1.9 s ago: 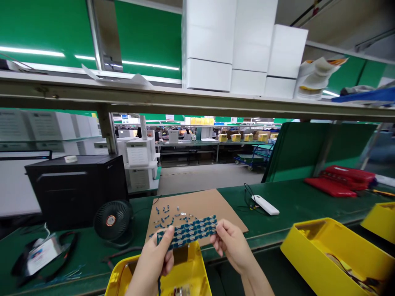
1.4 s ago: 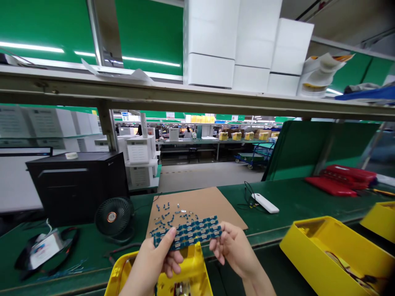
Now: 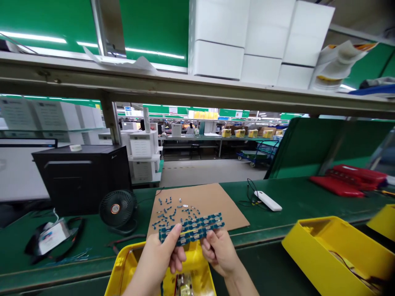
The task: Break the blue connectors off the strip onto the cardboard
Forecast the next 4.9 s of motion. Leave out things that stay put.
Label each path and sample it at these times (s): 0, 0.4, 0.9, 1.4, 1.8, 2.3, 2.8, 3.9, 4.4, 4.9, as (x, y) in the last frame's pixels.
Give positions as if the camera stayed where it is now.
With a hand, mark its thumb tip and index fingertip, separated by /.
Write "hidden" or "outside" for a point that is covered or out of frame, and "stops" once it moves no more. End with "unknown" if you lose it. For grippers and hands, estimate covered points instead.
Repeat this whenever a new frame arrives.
strip of blue connectors: (191, 230) (184, 221) (178, 218) (180, 220) (181, 221) (192, 228) (188, 225) (180, 217) (184, 217) (180, 214)
small blue connector: hidden hidden hidden hidden hidden (191, 243) hidden (174, 241) (176, 233) (177, 227)
left hand: (182, 222)/(184, 257) (172, 218)/(176, 247) (169, 214)/(175, 241) unknown
right hand: (209, 231)/(209, 247) (214, 223)/(209, 230) (208, 213)/(211, 219) (218, 212)/(217, 208) (199, 219)/(192, 233) (194, 236)/(188, 254) (184, 235)/(183, 249) (176, 228)/(170, 238) (164, 236)/(166, 255) (182, 218)/(181, 228)

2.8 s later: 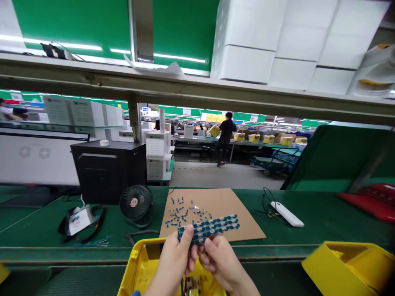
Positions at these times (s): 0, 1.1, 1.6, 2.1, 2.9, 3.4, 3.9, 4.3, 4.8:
strip of blue connectors: (208, 229) (201, 219) (204, 219) (200, 216) (194, 212) (194, 211) (196, 212) (196, 218) (194, 217)
small blue connector: hidden (195, 242) (195, 235) (195, 229) hidden hidden hidden hidden hidden
left hand: (192, 222)/(194, 252) (176, 214)/(187, 220) (179, 217)/(190, 227) unknown
right hand: (205, 238)/(202, 252) (197, 230)/(190, 238) (187, 236)/(186, 256) (201, 220)/(199, 230) (224, 209)/(224, 209) (223, 217)/(220, 215) (216, 207)/(215, 211) (224, 205)/(221, 219) (221, 209)/(221, 220)

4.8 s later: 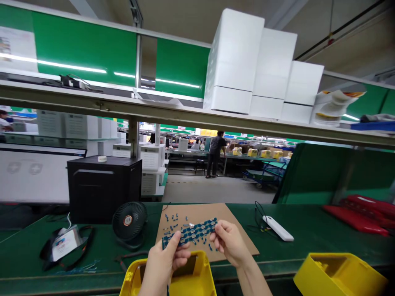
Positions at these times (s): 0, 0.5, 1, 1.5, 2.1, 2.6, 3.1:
strip of blue connectors: (190, 233) (189, 231) (188, 236) (191, 233) (189, 236) (184, 225) (184, 229)
right hand: (214, 223)/(215, 234) (215, 229)/(212, 234) (203, 231)/(201, 243) (208, 232)/(202, 239) (193, 235)/(192, 251) (215, 219)/(212, 223) (204, 255)/(201, 250)

